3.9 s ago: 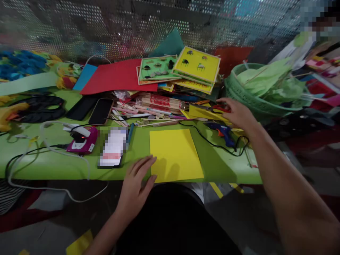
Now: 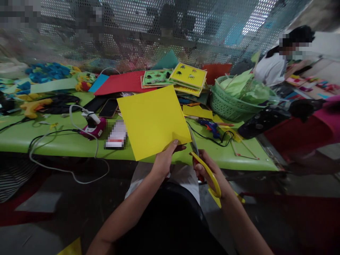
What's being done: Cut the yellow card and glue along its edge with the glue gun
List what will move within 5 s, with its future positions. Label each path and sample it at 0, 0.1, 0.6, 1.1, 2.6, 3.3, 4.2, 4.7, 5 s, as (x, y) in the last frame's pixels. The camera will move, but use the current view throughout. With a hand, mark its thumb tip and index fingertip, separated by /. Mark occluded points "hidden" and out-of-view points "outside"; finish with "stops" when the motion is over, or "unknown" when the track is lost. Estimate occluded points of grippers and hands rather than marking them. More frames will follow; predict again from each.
yellow square card: (154, 122) (154, 122) (156, 123) (160, 127) (168, 133) (168, 136) (170, 139) (170, 142) (169, 142)
yellow and red scissors: (198, 159) (198, 158) (199, 157) (199, 156) (204, 156) (204, 155) stops
right hand: (195, 163)/(193, 155) (195, 162)/(193, 155) (194, 162)/(195, 157) (194, 161)/(194, 156) (198, 157)/(197, 154) stops

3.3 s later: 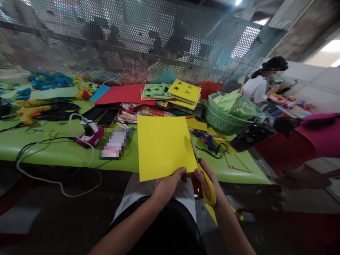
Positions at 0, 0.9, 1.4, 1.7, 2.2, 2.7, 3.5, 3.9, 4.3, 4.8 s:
yellow square card: (165, 147) (167, 150) (167, 153) (166, 152) (168, 154) (169, 156) (172, 159) (173, 159) (170, 158) (153, 141)
yellow and red scissors: (200, 167) (200, 166) (199, 166) (198, 166) (198, 164) (199, 163) (201, 161) (201, 160) (200, 159) (213, 141)
left hand: (183, 168)/(185, 178) (185, 171)/(187, 182) (184, 174)/(186, 186) (184, 174)/(184, 184) (184, 176)/(185, 188) (185, 178)/(187, 191) (188, 182)/(190, 195) (189, 183)/(191, 196) (185, 182)/(188, 193) (164, 164)/(163, 174)
right hand: (194, 167)/(193, 166) (195, 167)/(193, 167) (194, 166)/(192, 166) (194, 166)/(191, 165) (194, 164)/(191, 165) (195, 163)/(192, 162) (196, 159)/(195, 162) (197, 158)/(195, 162) (196, 157)/(194, 160) (208, 145)/(206, 141)

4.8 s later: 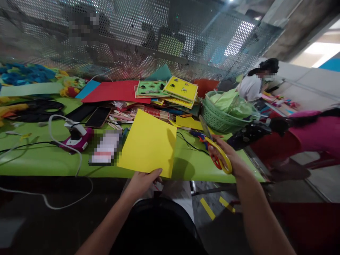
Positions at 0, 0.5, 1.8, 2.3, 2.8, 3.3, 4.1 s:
yellow and red scissors: (214, 144) (193, 122) (188, 119) stops
thin wooden stick: hidden hidden hidden hidden hidden (162, 115) (174, 134)
left hand: (162, 170)/(161, 180) (164, 170)/(162, 188) (156, 163)/(159, 153) (153, 162)/(155, 153) (155, 162)/(158, 152) (155, 162)/(158, 152) (158, 145)/(159, 153)
right hand: (207, 147)/(205, 143) (201, 127)/(196, 121) (204, 177)/(195, 161) (174, 136)/(170, 133) (168, 122)/(170, 122) (170, 117)/(172, 118) (185, 121)/(187, 123)

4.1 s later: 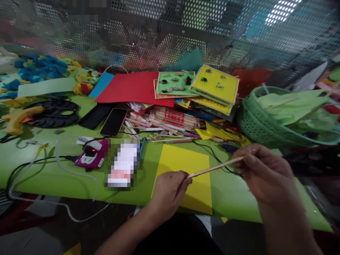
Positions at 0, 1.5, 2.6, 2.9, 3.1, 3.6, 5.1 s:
thin wooden stick: (215, 168) (182, 147) (180, 154) (179, 154) (179, 154) (188, 155) (185, 148)
left hand: (189, 176)/(188, 183) (170, 200)/(174, 183) (176, 174)/(176, 163) (175, 173)/(175, 163) (175, 172)/(174, 159) stops
right hand: (242, 157)/(242, 156) (184, 147)/(181, 146) (185, 153)/(182, 156) (184, 154)/(183, 157) (184, 153)/(183, 157) (200, 148)/(196, 147) (207, 152)/(206, 153)

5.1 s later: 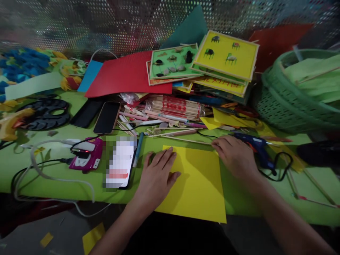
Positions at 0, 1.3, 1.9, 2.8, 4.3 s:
blue glue gun: (255, 145) hidden (303, 147) (198, 151) (193, 152)
left hand: (178, 171)/(176, 155) (176, 172)/(178, 156) (180, 176)/(180, 158) (177, 189)/(177, 170) (176, 188)/(176, 169)

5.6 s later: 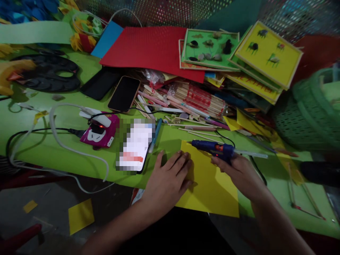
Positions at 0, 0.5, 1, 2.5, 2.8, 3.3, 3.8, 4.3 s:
right hand: (211, 157)/(209, 160) (212, 157)/(210, 160) (210, 157)/(208, 158) (213, 158)/(211, 158) (212, 158)/(211, 158) (213, 158)/(212, 161) (216, 158)/(215, 162) (216, 158)/(216, 162)

